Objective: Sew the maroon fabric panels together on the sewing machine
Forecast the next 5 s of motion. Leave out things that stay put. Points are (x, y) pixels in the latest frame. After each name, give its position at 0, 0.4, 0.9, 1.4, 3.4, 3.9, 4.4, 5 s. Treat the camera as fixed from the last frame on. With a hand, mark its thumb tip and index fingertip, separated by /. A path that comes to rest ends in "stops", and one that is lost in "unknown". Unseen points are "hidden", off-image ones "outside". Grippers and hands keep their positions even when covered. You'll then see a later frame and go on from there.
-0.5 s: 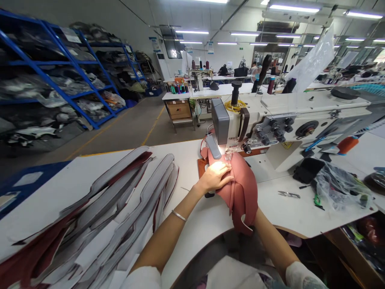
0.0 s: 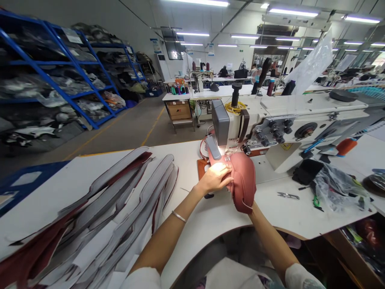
maroon fabric panel with grey lining: (239, 175) (237, 169) (234, 163) (225, 159) (219, 147) (207, 148) (201, 147) (207, 152)
left hand: (233, 180)/(232, 172) (232, 178)/(232, 171) (231, 175)/(231, 169) (227, 170)/(227, 165) unknown

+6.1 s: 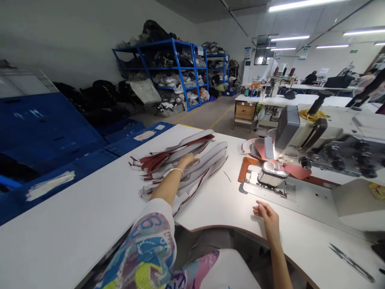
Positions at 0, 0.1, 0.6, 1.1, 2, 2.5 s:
maroon fabric panel with grey lining: (188, 165) (187, 166) (192, 178) (245, 214) (247, 221) (256, 209)
left hand: (198, 157)/(195, 154) (197, 160)/(195, 157) (214, 159)/(211, 157) (242, 194)/(241, 182) (269, 182)/(266, 184) (274, 173)/(274, 177)
right hand: (260, 206)/(257, 204) (258, 206)/(255, 206) (255, 201)/(251, 199) (260, 199)/(255, 194) (279, 191)/(281, 188) (280, 176)/(279, 178)

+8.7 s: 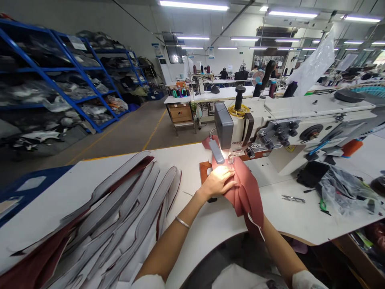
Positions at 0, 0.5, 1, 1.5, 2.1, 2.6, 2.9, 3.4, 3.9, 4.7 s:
maroon fabric panel with grey lining: (242, 183) (241, 176) (239, 171) (237, 165) (228, 161) (228, 158) (223, 155) (233, 158) stops
maroon fabric panel with grey lining: hidden hidden hidden hidden hidden hidden hidden (135, 231) (137, 225) (230, 227)
left hand: (237, 183)/(236, 175) (236, 183)/(237, 175) (234, 180)/(235, 173) (231, 177)/(233, 171) (230, 170)/(228, 166) (226, 167)/(227, 167) (207, 167)/(208, 165) (158, 203)/(156, 203) (159, 199)/(148, 197) (220, 192)/(222, 185)

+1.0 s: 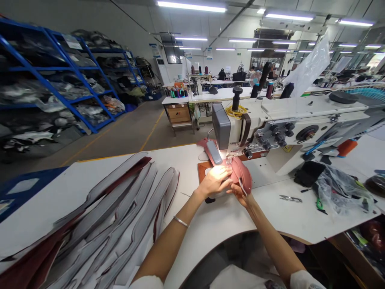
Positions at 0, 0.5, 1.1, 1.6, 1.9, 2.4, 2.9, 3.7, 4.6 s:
maroon fabric panel with grey lining: (237, 171) (235, 165) (226, 161) (226, 158) (221, 156) (231, 158) stops
maroon fabric panel with grey lining: hidden hidden hidden hidden hidden (132, 233) (134, 227) (228, 227) (229, 212)
left hand: (232, 180)/(233, 174) (229, 177)/(232, 171) (228, 170)/(226, 167) (225, 167)/(225, 168) (206, 167)/(206, 166) (156, 204)/(153, 204) (157, 200)/(146, 199) (218, 192)/(221, 186) (226, 169)/(229, 170)

